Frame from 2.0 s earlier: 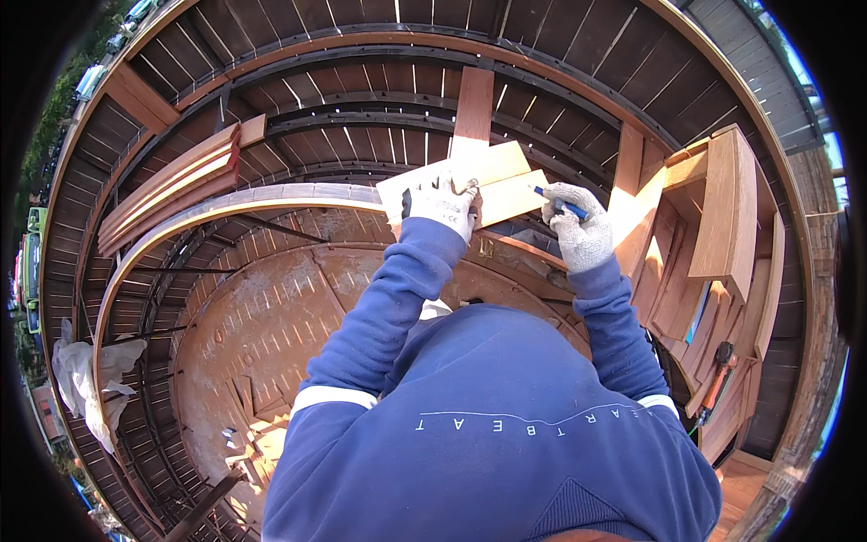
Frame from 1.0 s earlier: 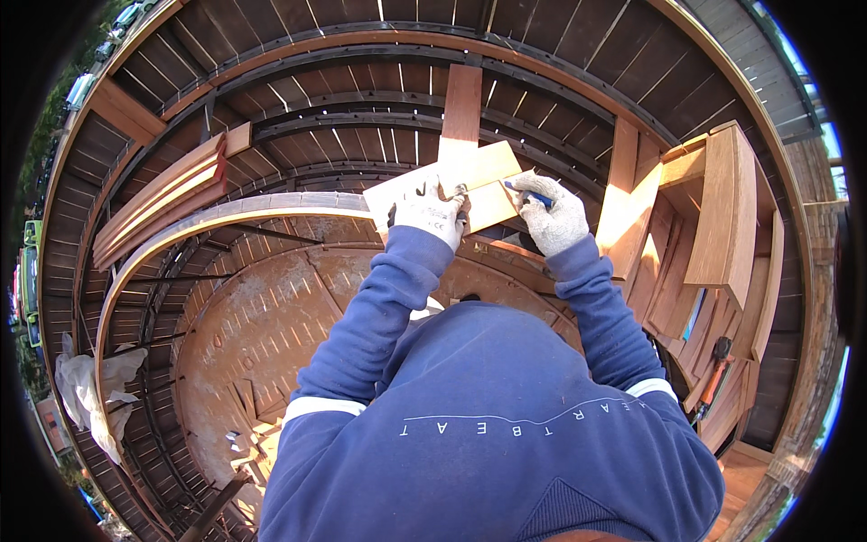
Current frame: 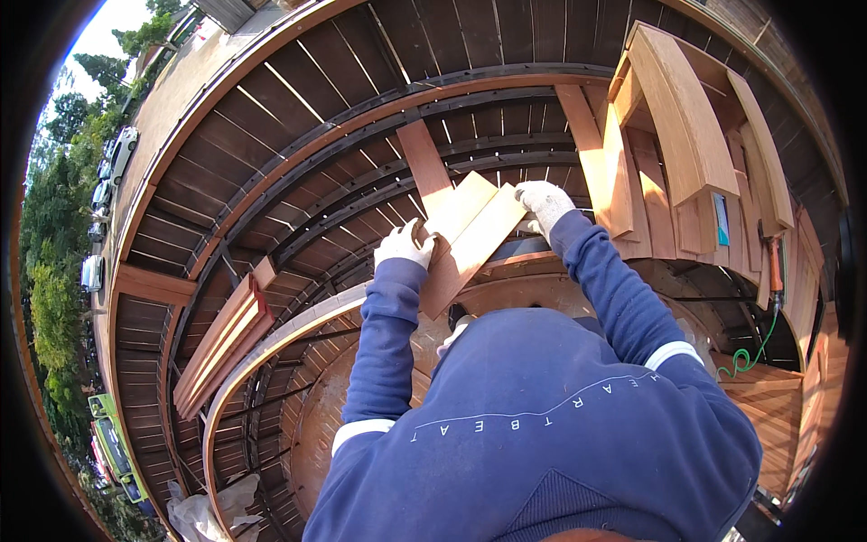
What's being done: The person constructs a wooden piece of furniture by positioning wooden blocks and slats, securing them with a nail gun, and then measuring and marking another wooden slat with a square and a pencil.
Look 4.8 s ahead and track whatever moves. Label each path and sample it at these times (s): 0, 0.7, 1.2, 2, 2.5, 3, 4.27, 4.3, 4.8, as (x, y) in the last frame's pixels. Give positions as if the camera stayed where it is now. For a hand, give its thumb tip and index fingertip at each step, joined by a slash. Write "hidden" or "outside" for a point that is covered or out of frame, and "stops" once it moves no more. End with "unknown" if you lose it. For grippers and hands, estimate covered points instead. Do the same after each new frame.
long reddish-brown wooden slat: (471, 249) (514, 285) (595, 291) (610, 287) (641, 293) (670, 293) (712, 290) (712, 287) (709, 279)
steel try square with teal handle: (721, 224) (721, 224) (721, 224) (733, 239) (725, 229) (766, 267) (678, 248) (676, 246) (671, 233)
blue pencil: (563, 208) (595, 240) (743, 265) (758, 277) hidden hidden (740, 264) (739, 262) (734, 246)
left hand: (430, 239)/(417, 222) (491, 289)/(494, 259) (588, 295)/(594, 285) (606, 294)/(604, 282) (632, 300)/(634, 287) (666, 297)/(668, 283) (713, 284)/(712, 276) (713, 283)/(712, 275) (714, 270)/(709, 260)
right hand: (522, 203)/(515, 194) (588, 295)/(588, 254) (717, 284)/(726, 267) (731, 271)/(737, 266) (714, 269)/(710, 267) (742, 329)/(743, 318) (739, 293)/(732, 282) (742, 291)/(735, 278) (739, 282)/(734, 263)

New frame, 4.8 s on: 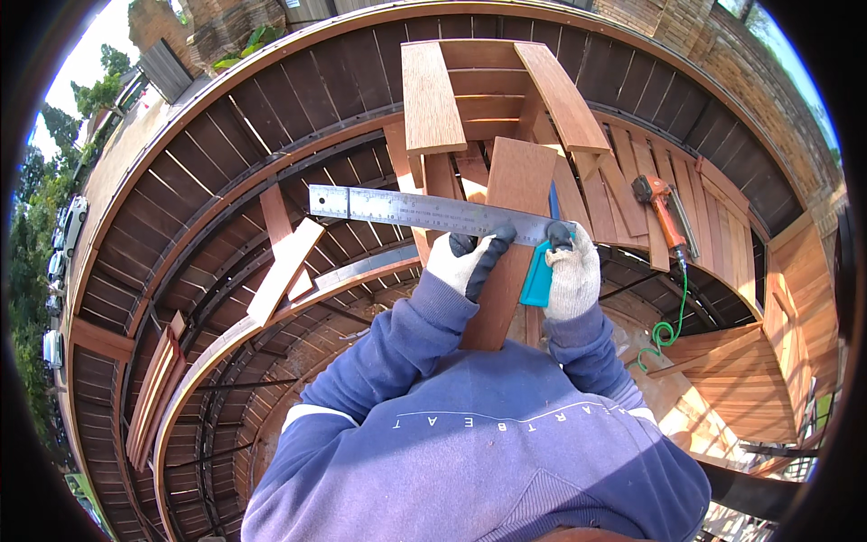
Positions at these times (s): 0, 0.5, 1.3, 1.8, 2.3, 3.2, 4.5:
long reddish-brown wooden slat: (509, 247) (508, 247) (511, 249) (515, 247) (454, 236) (265, 288) (258, 288)
steel try square with teal handle: (444, 215) (440, 214) (440, 215) (443, 213) (363, 243) (225, 338) (217, 331)
blue pencil: (554, 207) (553, 207) (550, 228) (536, 215) (540, 198) (304, 240) (260, 321)
left hand: (505, 234)/(507, 228) (503, 234)/(506, 232) (509, 237)/(513, 232) (509, 236)/(511, 234) (437, 243)/(442, 234) (272, 303)/(269, 292) (263, 308)/(256, 300)
right hand: (575, 243)/(564, 225) (566, 245)/(563, 224) (608, 270)/(575, 211) (593, 254)/(557, 209) (553, 229)/(545, 173) (321, 246)/(305, 213) (274, 332)/(258, 309)

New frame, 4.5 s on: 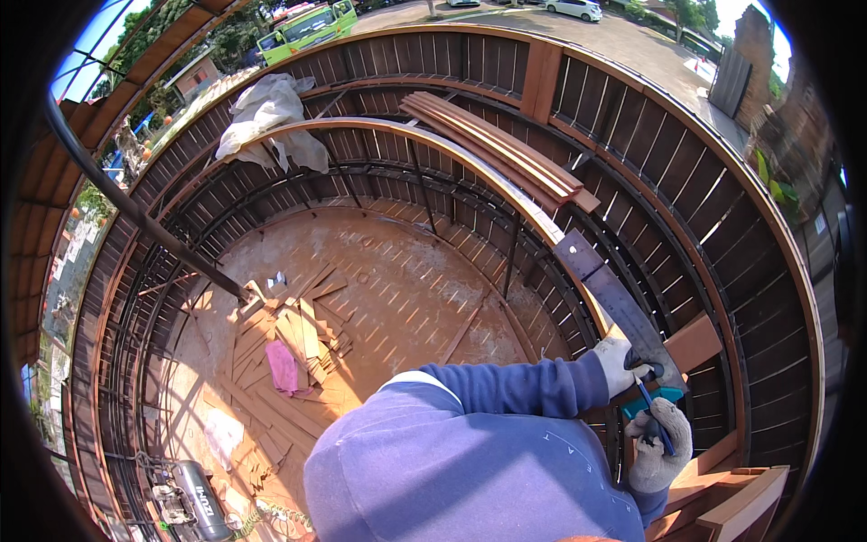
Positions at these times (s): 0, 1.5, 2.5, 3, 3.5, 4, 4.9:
long reddish-brown wooden slat: (657, 364) (661, 385) (662, 365) (667, 368) (667, 367) (666, 368) (650, 392)
steel try square with teal handle: (625, 312) (631, 333) (616, 316) (622, 319) (620, 319) (619, 319) (650, 353)
blue pencil: (656, 416) (689, 434) (689, 411) (691, 416) (689, 413) (686, 412) (674, 451)
left hand: (639, 369)/(644, 355) (645, 387)/(651, 384) (649, 376)/(659, 365) (652, 381)/(661, 369) (653, 378)/(662, 365) (646, 381)/(653, 368) (644, 389)/(651, 387)
right hand: (650, 442)/(662, 406) (679, 429)/(691, 401) (682, 410)/(687, 375) (683, 416)/(690, 377) (679, 412)/(689, 375) (676, 411)/(684, 374) (664, 441)/(679, 415)

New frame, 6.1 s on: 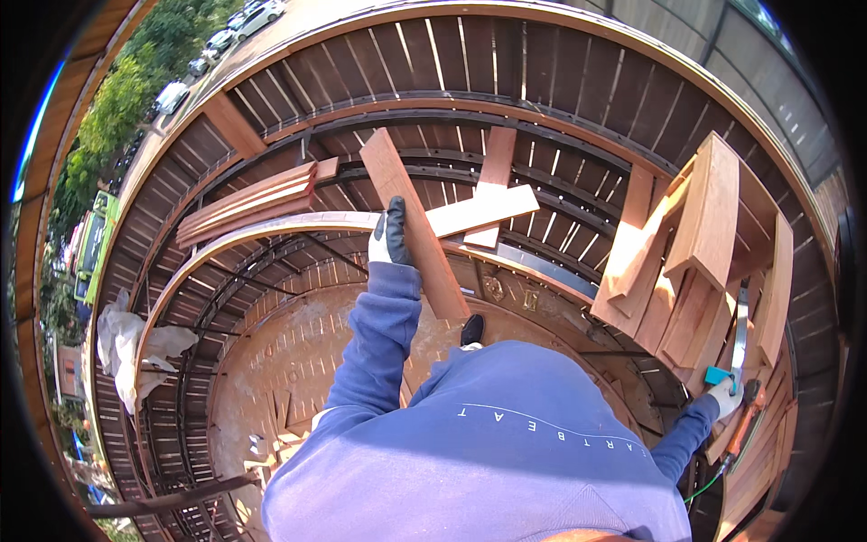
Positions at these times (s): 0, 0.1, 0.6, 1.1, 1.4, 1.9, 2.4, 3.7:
long reddish-brown wooden slat: (415, 228) (411, 242) (401, 270) (415, 282) (414, 294) (387, 253) (345, 251) (253, 371)
shorter light wooden slat: (478, 211) (478, 211) (478, 211) (478, 211) (478, 211) (478, 211) (459, 211) (242, 370)
steel try square with teal handle: (740, 341) (735, 355) hidden hidden hidden (719, 351) hidden hidden
left hand: (399, 200)/(415, 209) (392, 220)/(405, 230) (384, 248)/(391, 247) (401, 256)/(408, 256) (402, 271)/(405, 269) (371, 238)/(379, 239) (338, 249)/(344, 245) (256, 378)/(257, 367)
right hand: (732, 382)/(740, 387) (734, 378)/(739, 388) (729, 352)/(743, 355) (730, 352)/(746, 349) (735, 367)/(752, 360) (584, 365)/(595, 343) (461, 239)/(442, 198) (272, 374)/(261, 399)

